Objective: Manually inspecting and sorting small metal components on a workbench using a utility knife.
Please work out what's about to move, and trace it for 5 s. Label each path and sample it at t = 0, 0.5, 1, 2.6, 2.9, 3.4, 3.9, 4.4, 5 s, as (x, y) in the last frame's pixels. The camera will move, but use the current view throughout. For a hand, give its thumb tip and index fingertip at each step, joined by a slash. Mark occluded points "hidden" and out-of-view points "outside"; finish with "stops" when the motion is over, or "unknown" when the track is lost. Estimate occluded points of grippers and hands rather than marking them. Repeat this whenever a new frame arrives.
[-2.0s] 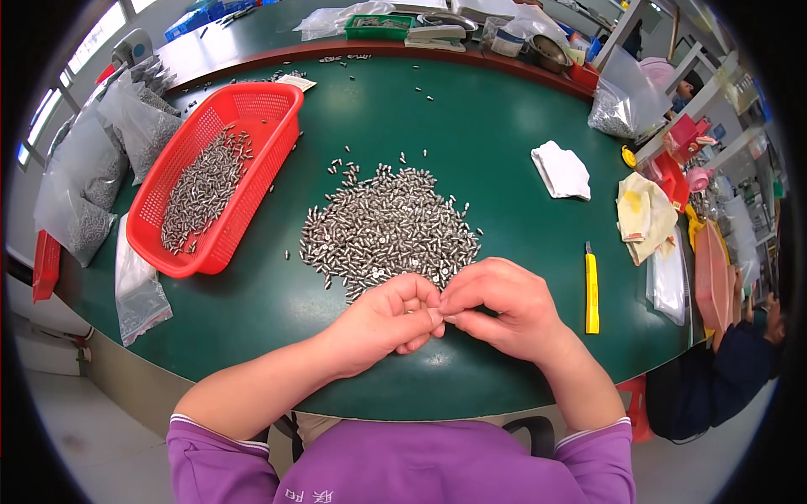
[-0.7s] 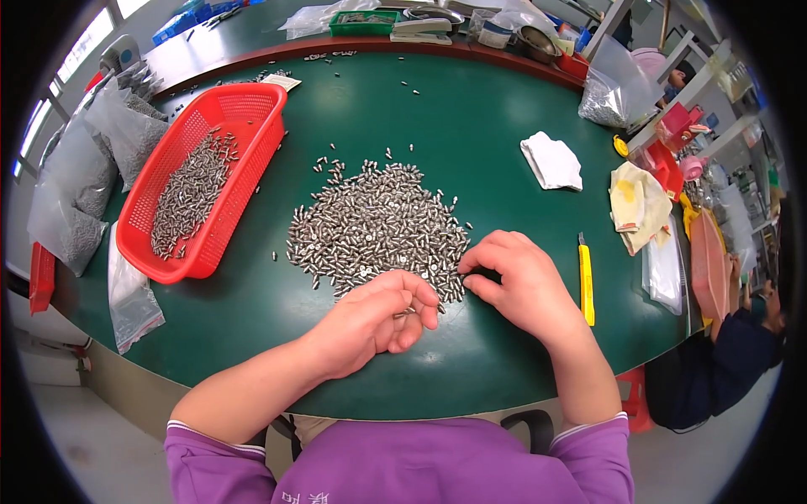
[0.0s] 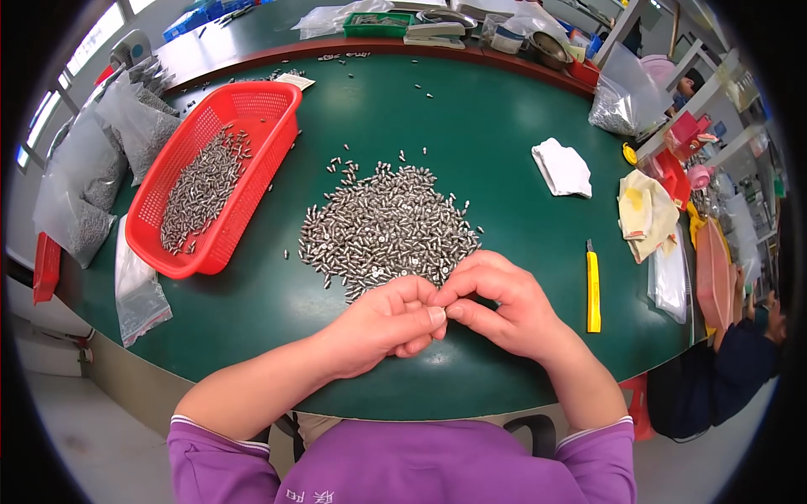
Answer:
small silver metal part: hidden hidden hidden hidden hidden hidden (470, 291) (444, 311) (426, 301)
left hand: (439, 308)/(440, 308) (434, 305)/(449, 311) (429, 301)/(444, 300) (435, 304)/(440, 303) (438, 307)/(442, 306) (417, 295)/(444, 304) (425, 296)/(442, 305) (441, 312)/(442, 308) (423, 297)/(445, 308)
right hand: (448, 309)/(442, 300) (486, 258)/(483, 245) (482, 275)/(484, 266) (453, 308)/(451, 291) (448, 306)/(445, 283) (487, 293)/(487, 285) (481, 291)/(480, 279) (448, 309)/(441, 302) (487, 276)/(483, 268)

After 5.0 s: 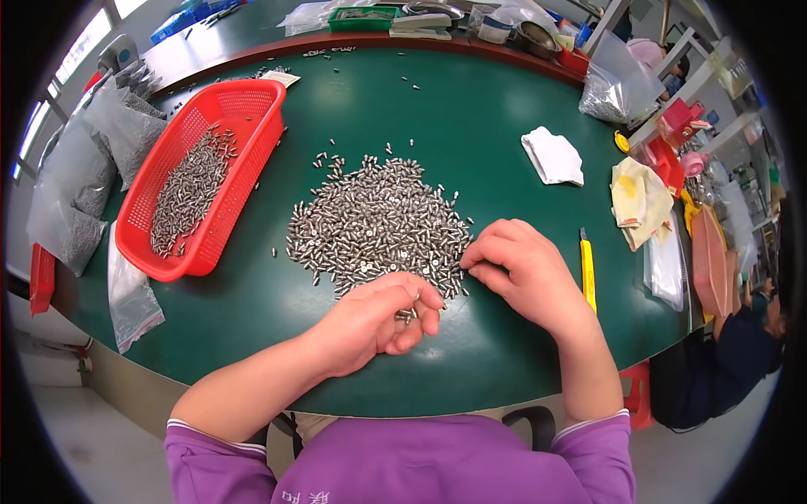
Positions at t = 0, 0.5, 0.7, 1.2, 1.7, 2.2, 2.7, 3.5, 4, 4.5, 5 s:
small silver metal part: hidden (454, 293) (444, 301) (437, 305) hidden hidden hidden hidden hidden hidden hidden
small silver metal part: hidden hidden hidden hidden (465, 292) (460, 299) (440, 309) hidden hidden hidden hidden
small silver metal part: hidden hidden hidden hidden hidden hidden hidden hidden (456, 284) (437, 304) (427, 302)
left hand: (414, 291)/(437, 302) (426, 295)/(438, 300) (431, 303)/(438, 302) (434, 306)/(434, 306) (417, 288)/(435, 306) (422, 290)/(435, 307) (436, 312)/(435, 313) (419, 296)/(439, 309) (427, 304)/(437, 307) (432, 305)/(432, 304) (422, 298)/(440, 309)
right hand: (480, 267)/(475, 260) (468, 288)/(469, 281) (453, 299)/(451, 289) (444, 303)/(433, 277) (480, 291)/(479, 282) (475, 300)/(470, 290) (447, 311)/(444, 299) (472, 286)/(471, 277) (464, 286)/(468, 275) (445, 307)/(443, 287) (473, 268)/(470, 257)

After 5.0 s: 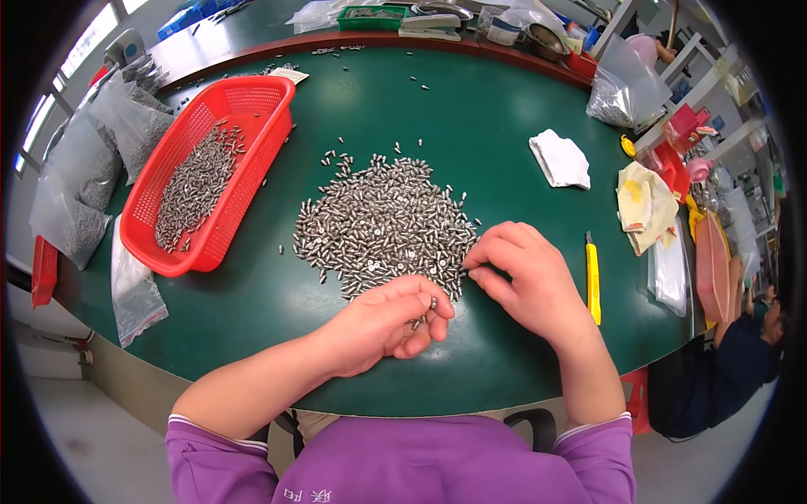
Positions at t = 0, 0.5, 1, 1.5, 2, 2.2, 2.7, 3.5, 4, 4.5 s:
handful of small metal parts: (419, 321) (418, 321) (413, 298) (414, 307) (416, 315) (415, 316) (414, 303) (418, 317) (412, 296) (412, 300)
small silver metal part: hidden (463, 282) (448, 296) (444, 299) hidden hidden hidden hidden hidden hidden
small silver metal part: hidden hidden hidden hidden hidden (463, 276) (445, 305) hidden hidden hidden
small silver metal part: hidden hidden hidden hidden hidden hidden hidden (464, 267) (451, 297) (442, 301)
right hand: (480, 269)/(478, 258) (477, 282)/(480, 271) (454, 301)/(450, 281) (456, 288)/(448, 255) (481, 271)/(479, 259) (478, 279)/(476, 268) (450, 304)/(442, 295) (477, 270)/(476, 261) (456, 296)/(455, 282) (450, 304)/(448, 284)

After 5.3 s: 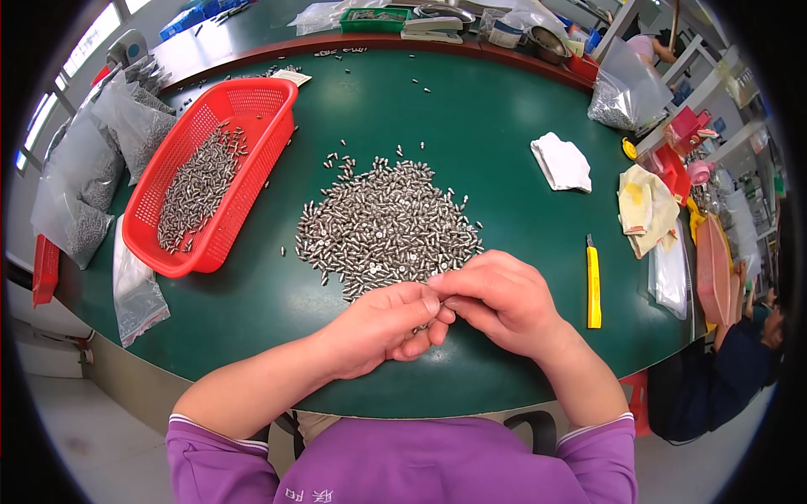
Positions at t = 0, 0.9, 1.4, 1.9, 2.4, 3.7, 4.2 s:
handful of small metal parts: (419, 329) (418, 322) (413, 302) (419, 323) (419, 316) (419, 318) (418, 310)
small silver metal part: hidden (467, 279) (447, 303) (436, 300) hidden hidden hidden
small silver metal part: hidden hidden hidden hidden (461, 294) (432, 297) hidden
right hand: (450, 301)/(437, 280) (481, 282)/(480, 272) (452, 301)/(450, 293) (467, 274)/(463, 267) (476, 297)/(473, 286) (477, 282)/(471, 272) (473, 301)/(475, 296)

